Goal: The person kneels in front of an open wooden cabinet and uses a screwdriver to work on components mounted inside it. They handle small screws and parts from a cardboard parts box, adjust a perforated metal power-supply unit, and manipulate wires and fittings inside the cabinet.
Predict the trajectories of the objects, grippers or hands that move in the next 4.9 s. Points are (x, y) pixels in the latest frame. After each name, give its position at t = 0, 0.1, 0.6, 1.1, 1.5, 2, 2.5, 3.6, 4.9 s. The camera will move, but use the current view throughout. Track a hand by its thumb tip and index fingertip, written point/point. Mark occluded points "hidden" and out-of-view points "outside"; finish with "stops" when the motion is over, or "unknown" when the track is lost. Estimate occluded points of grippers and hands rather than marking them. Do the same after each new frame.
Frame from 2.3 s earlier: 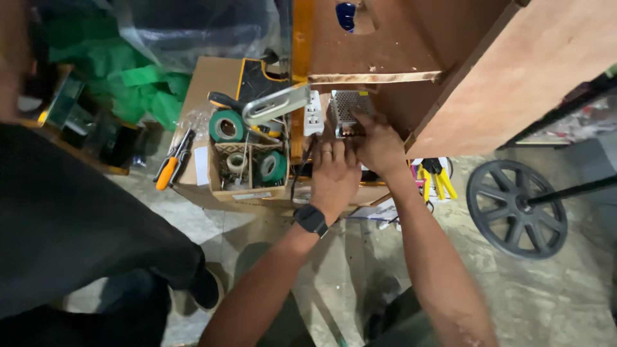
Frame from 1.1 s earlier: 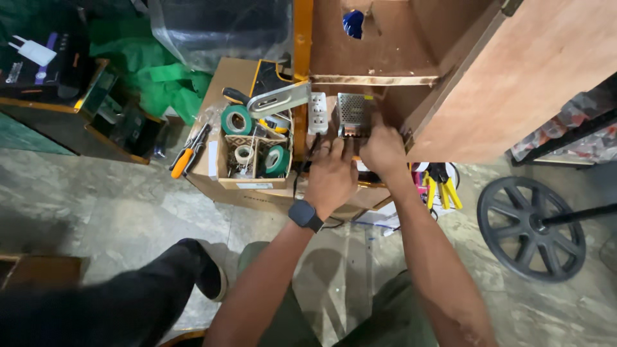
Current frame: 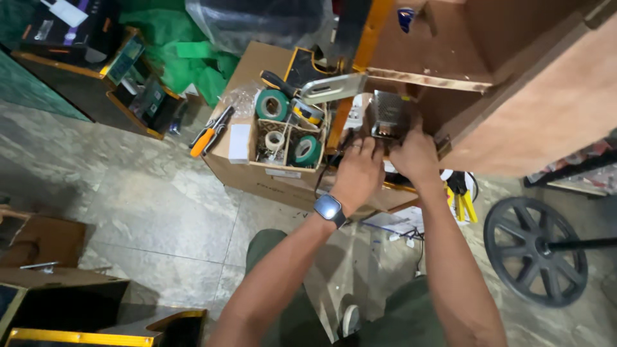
small red-handled screwdriver: hidden hidden (393, 155) (382, 155) (377, 157) (381, 154) (368, 147) (366, 155) (312, 152)
left hand: (380, 163)/(379, 141) (382, 167)/(382, 142) (273, 130)/(273, 123) (265, 140)/(264, 136) (267, 132)/(265, 138) (270, 125)/(268, 120) (304, 141)/(310, 137) (290, 125)/(288, 130) (267, 149)/(269, 153)
right hand: (397, 144)/(418, 107) (400, 140)/(427, 102) (384, 155)/(388, 149) (372, 154)/(375, 148) (367, 158)/(369, 150) (369, 158)/(374, 145) (365, 151)/(384, 135) (360, 159)/(373, 143) (307, 156)/(310, 143)

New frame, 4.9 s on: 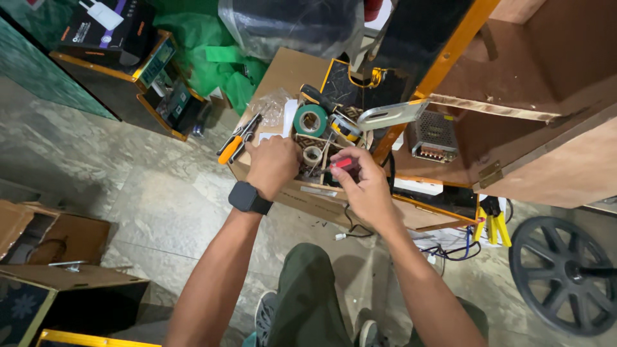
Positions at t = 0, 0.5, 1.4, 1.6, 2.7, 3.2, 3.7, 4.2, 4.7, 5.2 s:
small red-handled screwdriver: (339, 165) (340, 164) (348, 163) (346, 161) (344, 158) (344, 157) (345, 155) (359, 158) (395, 167) (426, 175)
left hand: (291, 158)/(293, 162) (295, 161)/(298, 162) (297, 159)/(299, 156) (300, 161)/(301, 157) (296, 168)/(309, 149) (300, 160)/(308, 157) (297, 155)/(299, 158) (322, 154)/(326, 148) (355, 171)/(354, 161) (390, 184)/(386, 174)
right hand: (334, 169)/(338, 155) (336, 169)/(339, 157) (341, 166)/(345, 149) (341, 167)/(345, 149) (337, 162)/(337, 144) (338, 159)/(333, 149) (337, 157)/(340, 139) (354, 160)/(367, 138) (388, 171)/(414, 150) (419, 180)/(449, 161)

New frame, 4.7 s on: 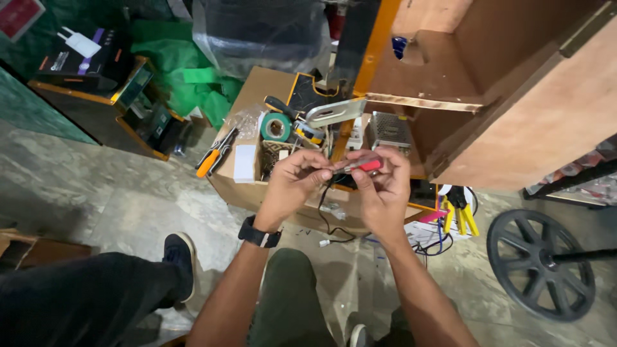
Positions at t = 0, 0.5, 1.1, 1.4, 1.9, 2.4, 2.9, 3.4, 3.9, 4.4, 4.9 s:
small red-handled screwdriver: (361, 166) (391, 171) (395, 179) (384, 174) (374, 173) (376, 174) (289, 156) (289, 167) (289, 167) hidden hidden
black and orange screwdriver handle: (279, 106) (279, 106) (279, 106) (279, 106) (279, 106) (279, 106) (279, 106) (291, 107) (264, 129) (281, 161) (290, 173)
metal screwdriver shaft: hidden hidden hidden hidden hidden hidden hidden hidden (296, 143) (306, 148) (331, 151)
left hand: (328, 174)/(326, 164) (361, 184)/(357, 175) (370, 187)/(365, 177) (358, 181)/(353, 174) (346, 179)/(334, 173) (354, 189)/(347, 184) (272, 153)/(272, 144) (283, 153)/(284, 149) (285, 144)/(290, 140) (290, 153)/(295, 153) (298, 159)/(303, 157)
right hand: (355, 170)/(376, 149) (386, 178)/(410, 157) (388, 189)/(409, 165) (388, 186)/(398, 162) (363, 183)/(388, 159) (364, 188)/(392, 158) (297, 169)/(291, 144) (313, 122)/(313, 111) (299, 149)/(299, 139) (322, 146)/(321, 141) (340, 144)/(346, 125)

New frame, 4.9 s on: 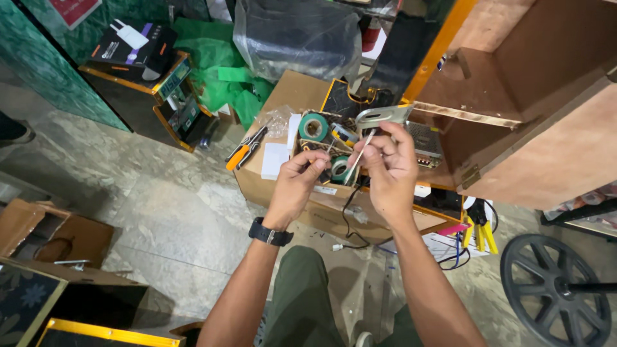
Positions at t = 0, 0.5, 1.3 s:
black and orange screwdriver handle: (321, 172) (317, 161) (306, 156)
metal screwdriver shaft: (360, 155) (352, 153) (333, 166)
left hand: (323, 161)/(328, 160) (300, 148)/(310, 146) (306, 151)/(308, 146)
right hand: (369, 149)/(377, 132) (359, 153)/(375, 141) (340, 171)/(348, 172)

